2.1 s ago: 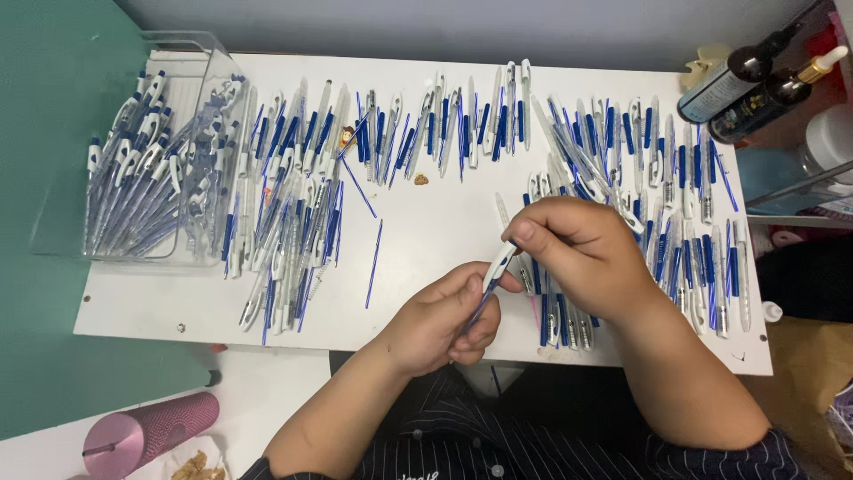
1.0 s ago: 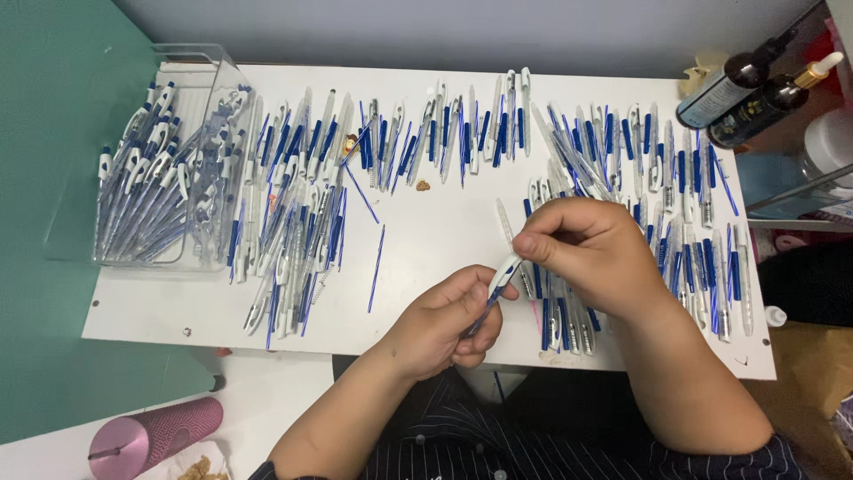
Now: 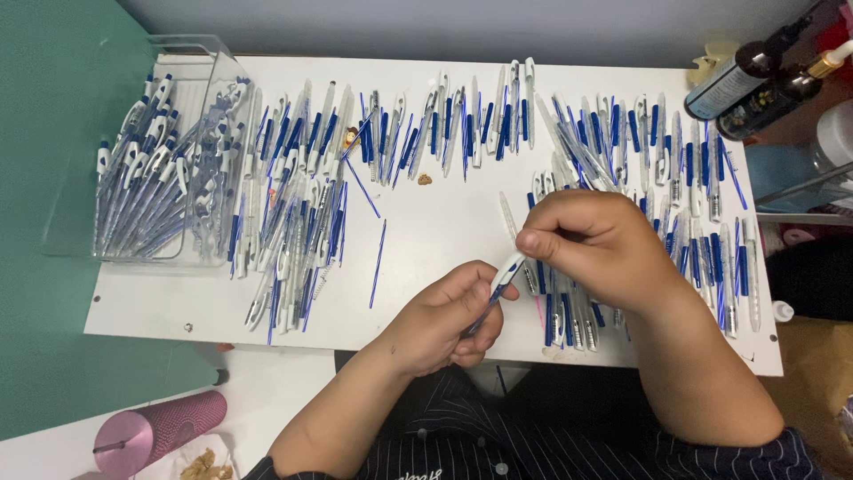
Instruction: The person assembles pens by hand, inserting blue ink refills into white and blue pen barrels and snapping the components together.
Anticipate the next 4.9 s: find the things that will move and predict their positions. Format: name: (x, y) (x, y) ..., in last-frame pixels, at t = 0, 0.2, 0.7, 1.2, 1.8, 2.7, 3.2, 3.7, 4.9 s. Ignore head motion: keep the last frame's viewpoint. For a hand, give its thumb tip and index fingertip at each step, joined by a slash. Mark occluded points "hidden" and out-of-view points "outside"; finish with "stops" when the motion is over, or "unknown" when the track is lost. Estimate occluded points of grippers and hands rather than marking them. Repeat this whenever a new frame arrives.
white and blue pen: (493, 293) (484, 281) (278, 231) (189, 202) hidden hidden hidden hidden hidden
clear pen barrel with white clip: (513, 231) (513, 231) (513, 231) (513, 231) (513, 231) (520, 245) (449, 175) (450, 172) (479, 199)
thin blue ink refill: (378, 263) (378, 263) (378, 263) (378, 263) (424, 243) (646, 223) (525, 118) (530, 116) (592, 155)
left hand: (484, 282)/(511, 296) (474, 273)/(506, 282) (273, 232)/(305, 221) (216, 185)/(210, 174) (416, 246)/(411, 254) (498, 261)/(520, 255) (456, 182)/(460, 180) (454, 172)/(458, 172) (481, 208)/(483, 198)
right hand: (516, 231)/(518, 250) (508, 239)/(495, 237) (694, 197)/(683, 186) (719, 226)/(715, 215) (582, 252)/(574, 235) (608, 196)/(602, 188) (529, 124)/(523, 107) (526, 126)/(520, 115) (632, 126)/(566, 95)

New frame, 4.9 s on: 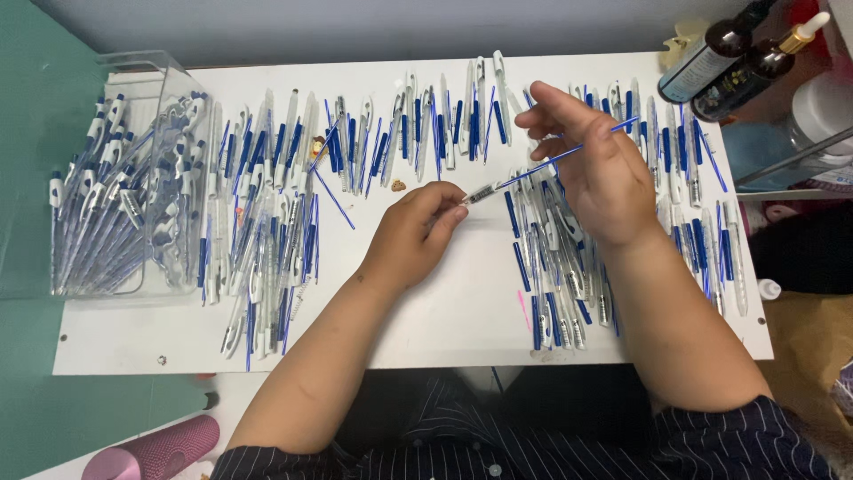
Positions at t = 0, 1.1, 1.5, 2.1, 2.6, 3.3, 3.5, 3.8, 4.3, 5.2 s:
clear pen barrel with white clip: (454, 205) (439, 191) (444, 187) (443, 188) (451, 201) (454, 204) (454, 203) (459, 207) (455, 197) hidden
dark blue pen plunger: (501, 123) hidden hidden (519, 129) (527, 150) (504, 176) (496, 180) hidden hidden hidden
left hand: (460, 212)/(461, 200) (446, 195)/(446, 181) (450, 195)/(449, 181) (449, 195)/(448, 183) (461, 206)/(452, 192) (459, 209)/(450, 201) (460, 209)/(459, 196) (461, 212)/(461, 200) (459, 203)/(460, 192) (164, 191)/(118, 162)
right hand: (604, 121)/(536, 90) (508, 113)/(503, 103) (506, 119)/(506, 123) (498, 120)/(507, 130) (540, 143)/(540, 128) (500, 178)/(496, 170) (501, 178)/(487, 173) (510, 168)/(497, 187) (498, 189)/(488, 157) (572, 134)/(566, 112)

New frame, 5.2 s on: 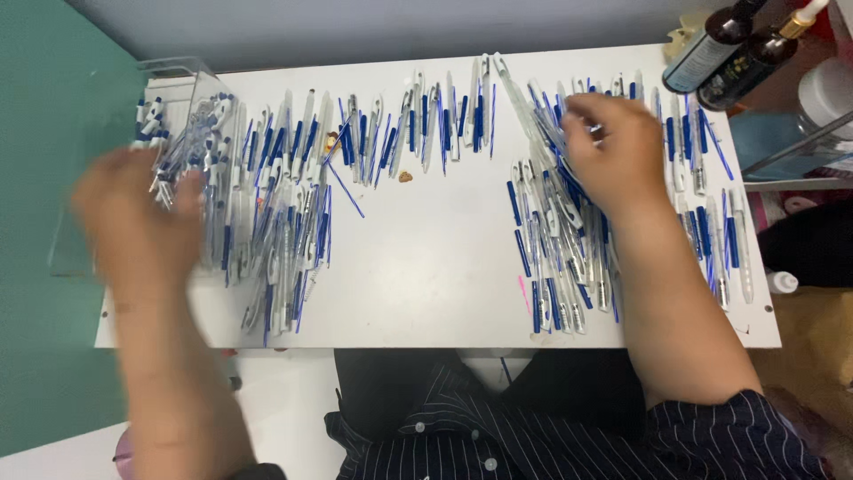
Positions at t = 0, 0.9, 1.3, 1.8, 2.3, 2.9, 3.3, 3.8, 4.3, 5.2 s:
clear pen barrel with white clip: (471, 105) (464, 130) (389, 137) (413, 150) (415, 153) (416, 150) (406, 145) (417, 152) (422, 161) (410, 145)
thin blue ink refill: hidden hidden (442, 126) (442, 126) (442, 126) (442, 126) (442, 126) (460, 129) (450, 65) hidden
left hand: (196, 176)/(158, 150) (432, 157)/(435, 127) (399, 141)/(398, 133) (417, 153)/(423, 134) (417, 155)/(426, 142) (416, 153)/(425, 139) (405, 148)/(418, 136) (418, 153)/(428, 145) (422, 157)/(447, 141) (407, 148)/(429, 126)
right hand: (570, 119)/(565, 100) (478, 148)/(495, 153) (466, 94)/(461, 97) (464, 106)/(461, 108) (473, 78)/(471, 86) (440, 103)/(442, 108) (437, 85)/(430, 81) (458, 120)/(476, 113) (454, 53)/(449, 51) (442, 126)/(444, 114)

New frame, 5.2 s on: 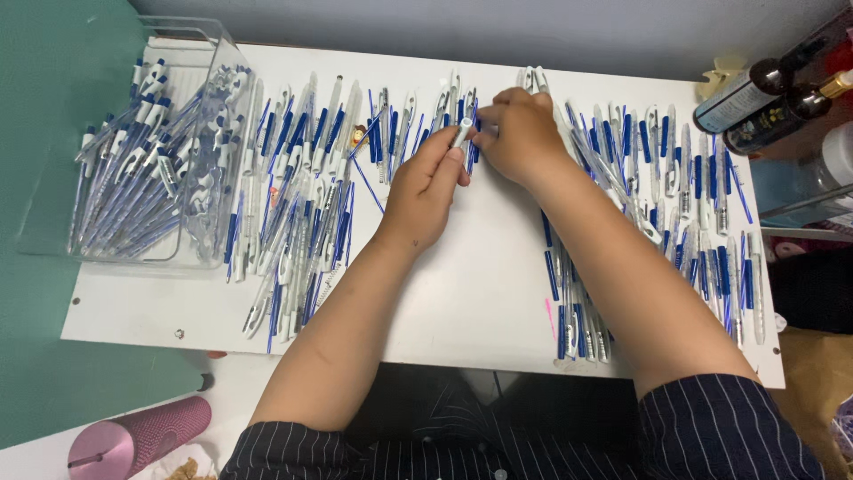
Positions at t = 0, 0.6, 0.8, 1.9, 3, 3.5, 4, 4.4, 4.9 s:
clear pen barrel with white clip: (453, 149) (455, 157) (464, 172) (467, 179) (465, 200) (383, 130) hidden hidden hidden
dark blue pen plunger: (477, 140) (493, 118) (496, 118) (498, 136) hidden (384, 80) hidden hidden hidden
left hand: (453, 152)/(474, 132) (458, 157)/(462, 149) (463, 161)/(475, 158) (465, 163)/(480, 160) (467, 159)/(493, 165) (384, 128)/(399, 113) (102, 163)/(52, 115) (327, 261)/(318, 232) (327, 197)/(313, 188)
right hand: (473, 131)/(474, 119) (504, 97)/(514, 92) (515, 88)/(526, 85) (501, 117)/(500, 113) (509, 150)/(490, 131) (705, 184)/(691, 157) unknown

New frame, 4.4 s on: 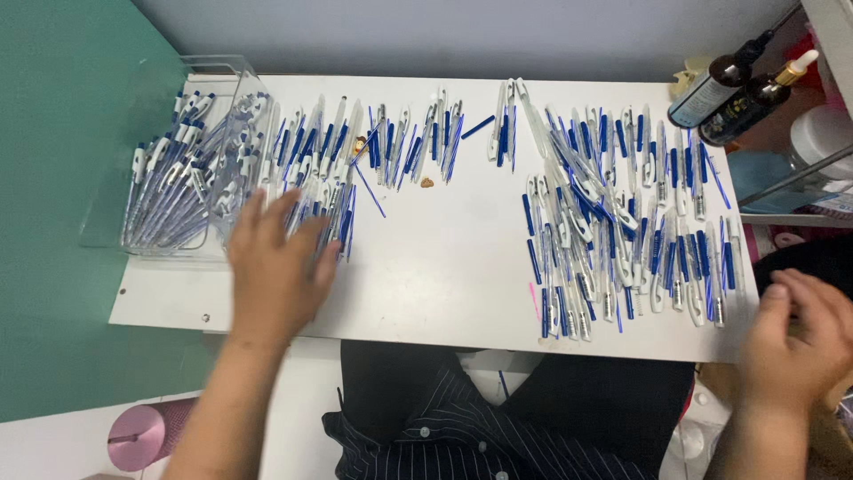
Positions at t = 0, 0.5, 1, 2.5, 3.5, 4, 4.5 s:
clear pen barrel with white clip: (497, 120) (497, 120) (497, 120) (495, 168) (444, 166) (462, 177) (460, 173)
left hand: (331, 244)/(322, 218) (332, 191)/(321, 185) (342, 172)/(336, 169) (457, 176)/(460, 172) (453, 160)/(451, 140) (469, 172)/(476, 168) (464, 170)/(470, 165)
right hand: (781, 286)/(777, 273) (729, 284)/(725, 274) (724, 286)/(719, 279) (503, 213)/(497, 208) (507, 145)/(506, 134) (492, 130)/(494, 126) (485, 126)/(486, 122)

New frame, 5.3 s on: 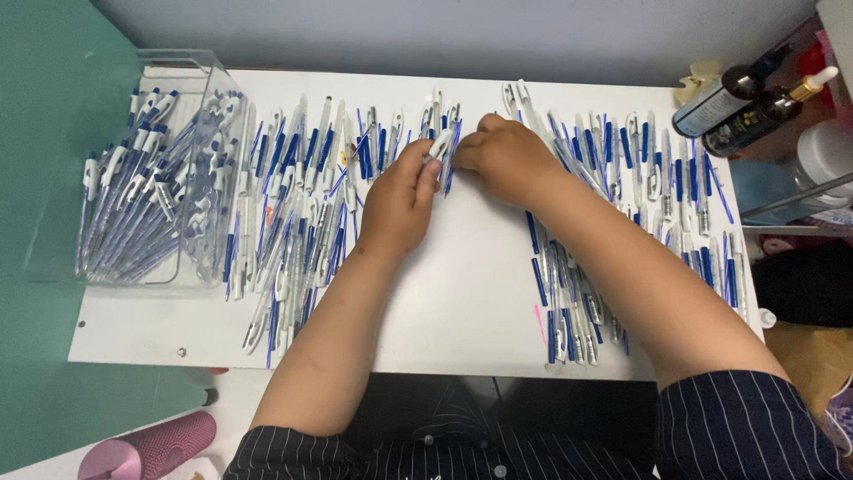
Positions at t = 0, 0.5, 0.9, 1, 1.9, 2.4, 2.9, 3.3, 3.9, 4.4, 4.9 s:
clear pen barrel with white clip: (431, 160) (431, 162) (442, 173) (442, 172) (434, 162) (438, 166) (453, 181) (458, 187) (461, 185) (458, 183) (470, 193)
thin blue ink refill: (453, 155) (450, 218) (508, 125) (507, 131) hidden hidden hidden hidden hidden hidden hidden
dark blue pen plunger: (485, 139) (485, 139) (485, 139) (485, 139) (485, 139) (469, 129) (510, 122) (530, 121) (518, 139) (489, 159) (500, 154)
left hand: (430, 160)/(437, 149) (436, 160)/(441, 144) (447, 175)/(458, 151) (448, 175)/(459, 152) (441, 166)/(447, 150) (446, 164)/(452, 149) (466, 178)/(473, 159) (469, 189)/(478, 167) (470, 187)/(479, 166) (466, 187)/(471, 165) (481, 205)/(486, 164)
right hand: (474, 166)/(458, 165) (470, 210)/(450, 212) (538, 114)/(517, 118) (552, 117)/(521, 123) (495, 87)/(479, 89) (484, 135)/(480, 128) (506, 131)/(497, 124) (528, 126)/(530, 119) (516, 136)/(525, 127) (476, 161)/(479, 146) (515, 143)/(499, 151)

